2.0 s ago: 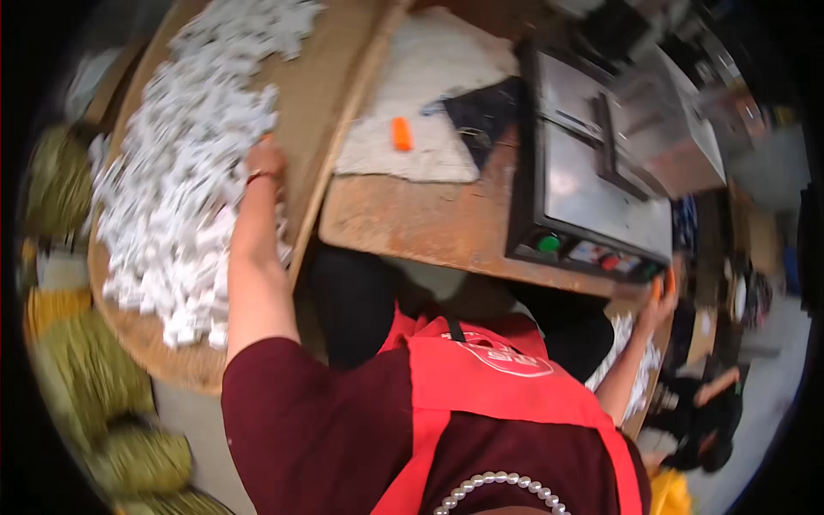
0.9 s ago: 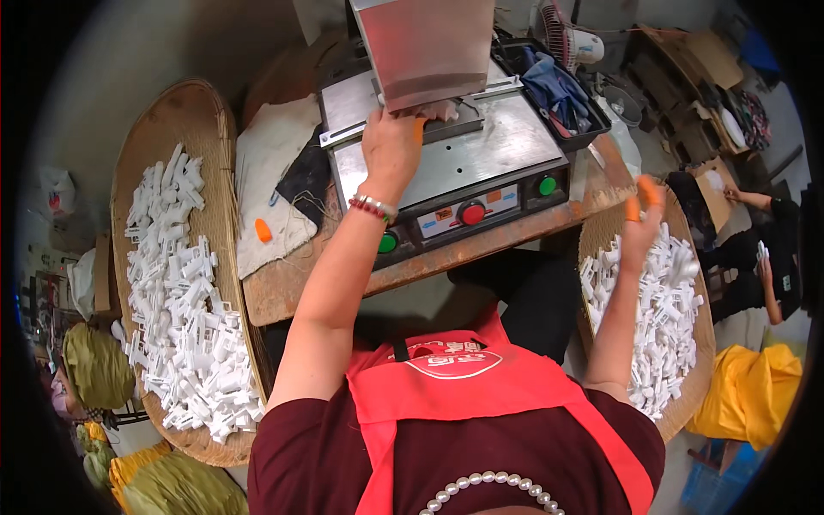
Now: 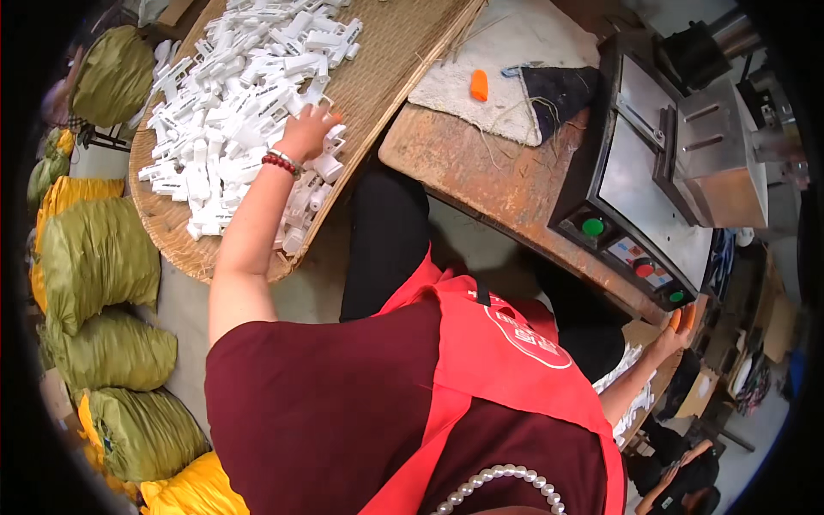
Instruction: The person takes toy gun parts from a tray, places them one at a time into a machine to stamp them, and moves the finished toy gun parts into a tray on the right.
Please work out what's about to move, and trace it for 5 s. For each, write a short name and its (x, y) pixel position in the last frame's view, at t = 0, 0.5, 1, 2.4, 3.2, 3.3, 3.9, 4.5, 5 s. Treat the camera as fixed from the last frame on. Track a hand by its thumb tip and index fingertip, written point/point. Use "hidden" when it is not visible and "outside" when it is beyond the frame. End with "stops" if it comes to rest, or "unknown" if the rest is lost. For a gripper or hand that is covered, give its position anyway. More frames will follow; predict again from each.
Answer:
white toy gun: (310, 106) (611, 132) (636, 175) hidden (692, 193) (724, 245) hidden hidden hidden
white toy gun: hidden hidden hidden (329, 115) (645, 173) (642, 182) (681, 180) (695, 186) hidden
left hand: (310, 136)/(327, 121) (600, 107)/(623, 69) (606, 192)/(631, 164) (350, 125)/(349, 116) (622, 190)/(633, 150) (612, 204)/(630, 168) (651, 195)/(669, 176) (603, 230)/(638, 204) (301, 167)/(286, 143)
right hand: (681, 311)/(692, 304) (700, 238)/(711, 224) (742, 298)/(756, 309) (677, 295)/(690, 289) (712, 212)/(717, 210) (730, 273)/(736, 274) (688, 290)/(692, 283) (674, 294)/(688, 290) (681, 293)/(692, 287)

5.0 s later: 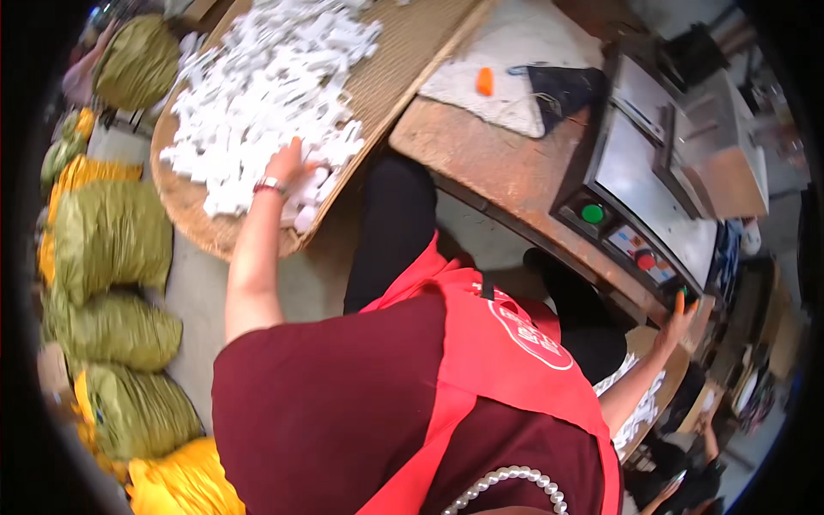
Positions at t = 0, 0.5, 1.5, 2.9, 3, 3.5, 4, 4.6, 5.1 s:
white toy gun: (306, 152) (619, 140) (682, 171) (693, 180) (719, 225) hidden hidden hidden hidden
white toy gun: hidden hidden hidden (658, 174) (657, 167) (682, 171) hidden hidden (707, 215)
white toy gun: hidden hidden hidden hidden hidden hidden hidden (434, 42) (648, 146)
left hand: (314, 156)/(302, 133) (613, 110)/(613, 101) (640, 193)/(660, 161) (620, 185)/(640, 151) (620, 180)/(639, 152) (661, 184)/(673, 157) (388, 112)/(386, 111) (403, 70)/(392, 54) (615, 138)/(611, 134)
right hand: (682, 294)/(694, 289) (699, 217)/(704, 204) (675, 301)/(691, 295) (702, 187)/(710, 184) (726, 227)/(737, 228) (684, 311)/(699, 307) (685, 299)/(695, 295) (703, 272)/(713, 260) (729, 228)/(737, 229)

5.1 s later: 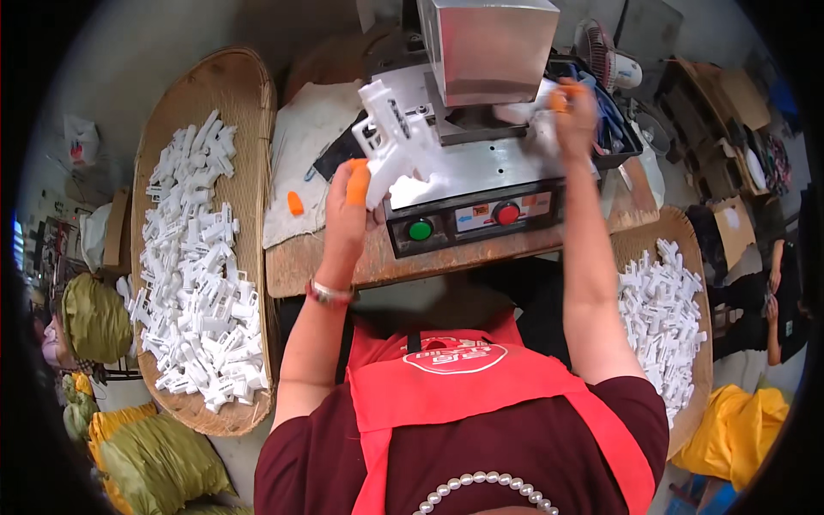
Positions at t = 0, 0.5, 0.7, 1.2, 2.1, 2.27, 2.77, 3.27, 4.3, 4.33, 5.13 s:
white toy gun: (398, 142) (400, 144) (430, 127) (471, 108) hidden hidden (468, 114) (685, 288) hidden hidden hidden
white toy gun: hidden hidden hidden hidden (208, 291) (198, 251) (372, 158) (383, 125) (474, 108) (469, 107) hidden
left hand: (366, 169)/(373, 163) (403, 186)/(390, 155) (423, 163)/(414, 132) (451, 184)/(446, 145) (211, 290)/(206, 281) (202, 246)/(189, 238) (377, 165)/(360, 124) (402, 152)/(374, 120) (462, 133)/(457, 117) (461, 137)/(451, 122) (244, 312)/(245, 301)
right hand: (559, 97)/(568, 88) (588, 179)/(596, 168) (591, 182)/(598, 171) (589, 190)/(600, 173) (613, 188)/(621, 169) (605, 172)/(615, 154) (504, 103)/(505, 93) (552, 208)/(582, 165) (577, 183)/(593, 163) (576, 182)/(591, 161) (596, 186)/(605, 170)

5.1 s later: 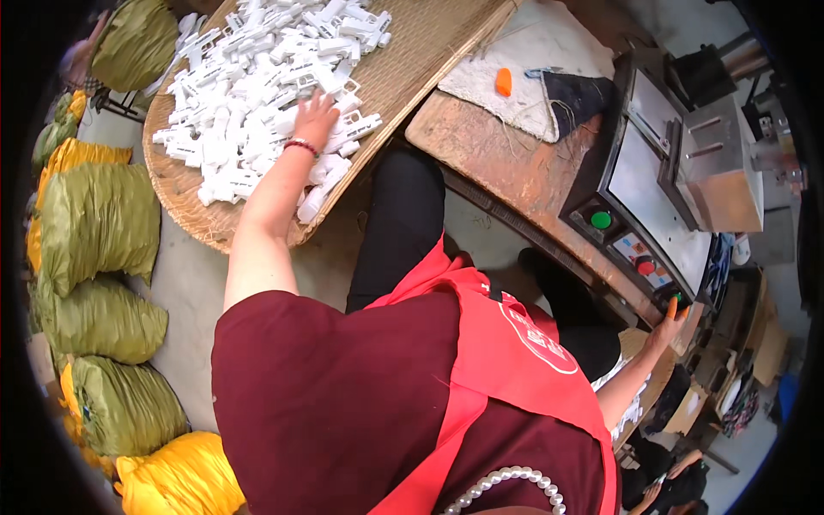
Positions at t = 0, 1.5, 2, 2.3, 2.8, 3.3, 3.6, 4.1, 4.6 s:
white toy gun: (322, 103) (686, 174) (697, 190) (703, 200) (712, 217) hidden hidden hidden hidden
white toy gun: hidden hidden (321, 113) (422, 38) (643, 147) (682, 185) (685, 173) stops
left hand: (325, 121)/(334, 111) (610, 224)/(637, 195) (316, 142)/(308, 110) (400, 67)/(399, 52) (629, 172)/(648, 148) (674, 191)/(681, 176) (611, 227)/(639, 203) (340, 78)/(318, 65) (337, 64)/(337, 61)
right hand: (675, 299)/(686, 295) (674, 294)/(686, 291) (681, 306)/(694, 304) (699, 284)/(707, 273) (709, 213)/(717, 211) (686, 320)/(700, 316) (671, 302)/(682, 304) (669, 263)/(682, 247) (655, 230)/(666, 212)

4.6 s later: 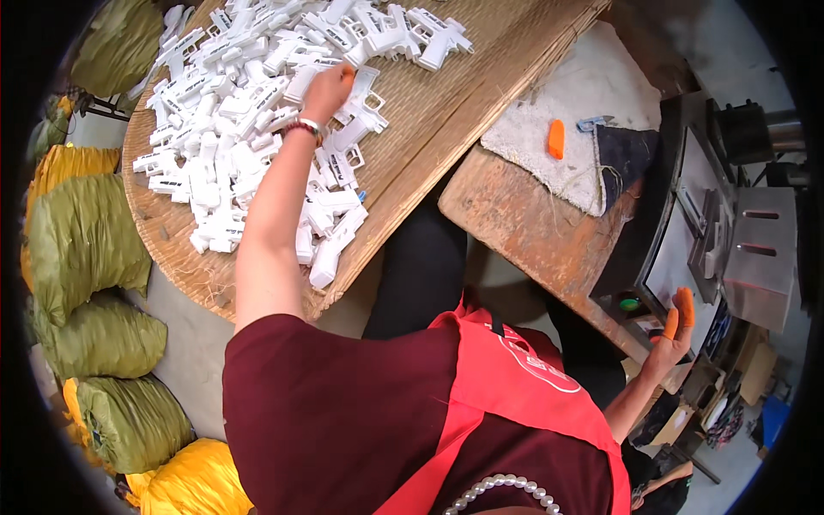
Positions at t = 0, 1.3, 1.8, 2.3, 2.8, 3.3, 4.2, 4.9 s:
white toy gun half shell: (366, 54) (499, 228) (528, 259) (586, 305) (661, 374) (665, 364) stops
toy gun half with red mechanism: hidden (349, 146) (355, 128) (483, 162) (668, 437) (633, 408) (675, 412) (671, 407)
left hand: (349, 76)/(349, 72) (434, 154)/(447, 141) (367, 122)/(366, 102) (417, 119)/(416, 92) (603, 394)/(638, 383) (602, 369)/(609, 367) (614, 384)/(642, 352) (613, 380)/(644, 356)
right hand: (675, 310)/(688, 292) (536, 241)/(499, 234) (553, 271)/(530, 262) (592, 332)/(583, 299) (638, 397)/(652, 363) (664, 383)/(659, 360) (630, 394)/(664, 373) (625, 391)/(658, 371)

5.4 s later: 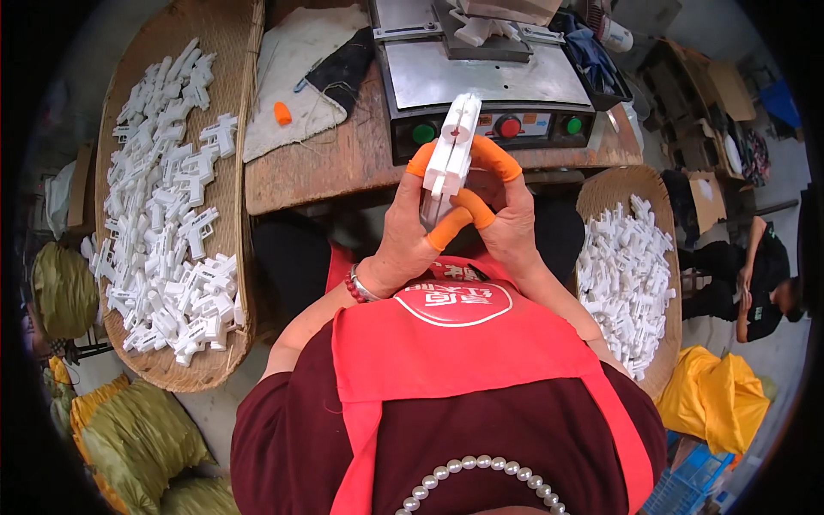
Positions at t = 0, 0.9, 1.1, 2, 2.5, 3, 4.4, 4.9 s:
white toy gun: (485, 30) (485, 30) (485, 30) (485, 30) (484, 38) (522, 40) hidden hidden
white toy gun half shell: (458, 148) (460, 188) (439, 172) (406, 101) (414, 45) (454, 26) hidden hidden
toy gun half with red mechanism: (445, 145) (454, 188) (439, 172) (406, 101) (414, 45) (454, 26) hidden hidden
white toy gun: hidden hidden hidden hidden hidden hidden (184, 241) (204, 225)
left hand: (463, 213)/(431, 146) (449, 225)/(438, 184) (427, 208)/(422, 184) (396, 130)/(391, 94) (391, 82)/(399, 45) (435, 53)/(446, 22) (418, 122)/(412, 83) (208, 238)/(193, 243)
right hand: (454, 198)/(475, 145) (474, 175)/(472, 148) (489, 182)/(479, 152) (519, 124)/(520, 87) (507, 40)/(518, 31) (527, 51)/(541, 29) (585, 129)/(591, 116) (592, 129)/(605, 111)

